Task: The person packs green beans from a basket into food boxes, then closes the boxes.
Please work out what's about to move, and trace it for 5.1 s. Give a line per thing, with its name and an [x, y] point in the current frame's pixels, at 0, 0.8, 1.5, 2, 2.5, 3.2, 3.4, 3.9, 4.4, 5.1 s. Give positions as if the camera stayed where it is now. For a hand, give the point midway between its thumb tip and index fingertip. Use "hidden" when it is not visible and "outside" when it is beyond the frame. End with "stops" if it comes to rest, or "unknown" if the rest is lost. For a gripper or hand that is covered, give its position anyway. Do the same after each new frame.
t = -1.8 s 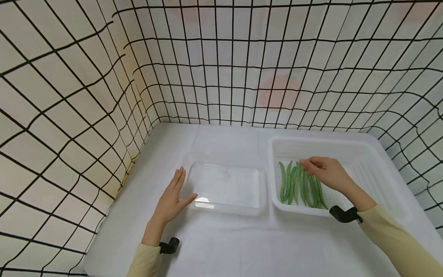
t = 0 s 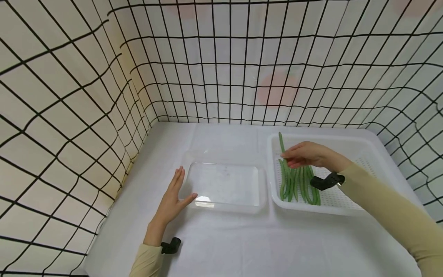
green bean: [284, 153] [204, 177] [199, 181] stops
green bean: [313, 184] [313, 184] [313, 184] [313, 184] [313, 184] [312, 183] [311, 181] [304, 162] [243, 162] [207, 178]
right hand: [284, 158] [206, 179] [214, 166] [282, 147] [318, 169] [310, 176] [310, 173] [305, 155] [247, 151] [209, 171]

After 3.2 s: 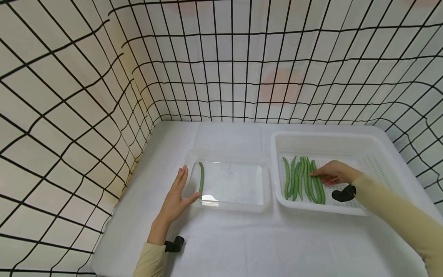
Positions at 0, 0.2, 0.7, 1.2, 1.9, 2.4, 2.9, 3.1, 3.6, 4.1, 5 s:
green bean: [316, 182] [316, 180] [308, 161] [246, 162] [210, 178] [208, 181] stops
green bean: [321, 185] [321, 185] [321, 185] [321, 185] [321, 185] [321, 185] [321, 185] [321, 185] [321, 185] [314, 182] [290, 160]
right hand: [315, 175] [315, 172] [309, 153] [250, 150] [212, 170] [218, 170] [259, 151] [287, 148] [322, 170] [311, 177] [289, 154]

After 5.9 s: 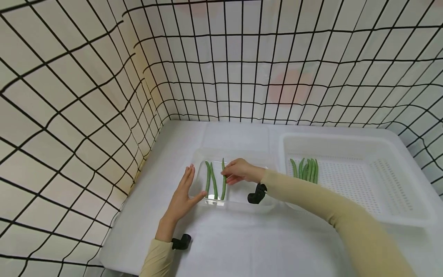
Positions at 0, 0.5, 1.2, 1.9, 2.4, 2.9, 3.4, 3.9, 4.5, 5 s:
green bean: [316, 172] [316, 172] [316, 172] [316, 172] [315, 181] [314, 167] [283, 159] [242, 168] [233, 178] [228, 182]
right hand: [226, 174] [229, 173] [293, 157] [319, 177] [312, 177] [314, 164] [285, 155] [244, 164] [235, 173] [242, 163]

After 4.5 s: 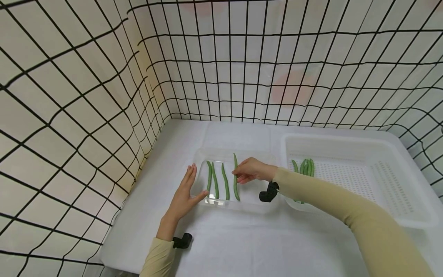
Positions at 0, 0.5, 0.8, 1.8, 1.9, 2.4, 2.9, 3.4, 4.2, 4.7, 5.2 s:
green bean: [313, 183] [313, 183] [313, 183] [313, 183] [313, 183] [310, 181] [310, 175] [293, 161] [243, 175] [238, 179] [235, 181]
right hand: [237, 173] [244, 163] [278, 150] [314, 172] [313, 173] [309, 175] [310, 167] [293, 155] [244, 168] [240, 172] [252, 159]

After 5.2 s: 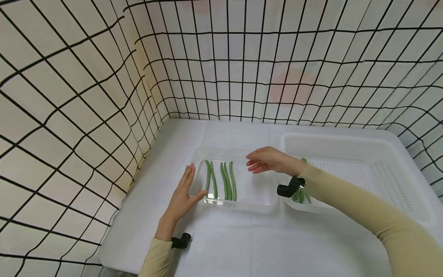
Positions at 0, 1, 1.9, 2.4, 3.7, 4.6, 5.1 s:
green bean: [307, 181] [307, 181] [304, 176] [298, 162] [237, 178] [241, 181] [241, 181]
right hand: [251, 158] [315, 168] [303, 170] [296, 156] [239, 173] [294, 150] [308, 168]

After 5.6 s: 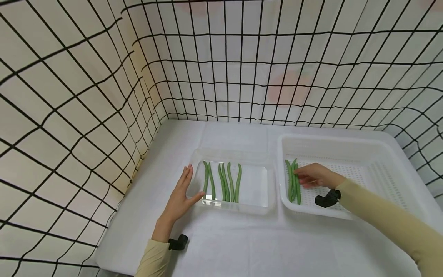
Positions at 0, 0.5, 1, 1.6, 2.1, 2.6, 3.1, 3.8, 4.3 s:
green bean: [298, 183] [296, 183] [298, 175] [272, 169] [251, 175] [247, 180] [248, 184] stops
right hand: [296, 174] [295, 173] [300, 162] [275, 155] [255, 161] [249, 169] [255, 156] [301, 164] [295, 173]

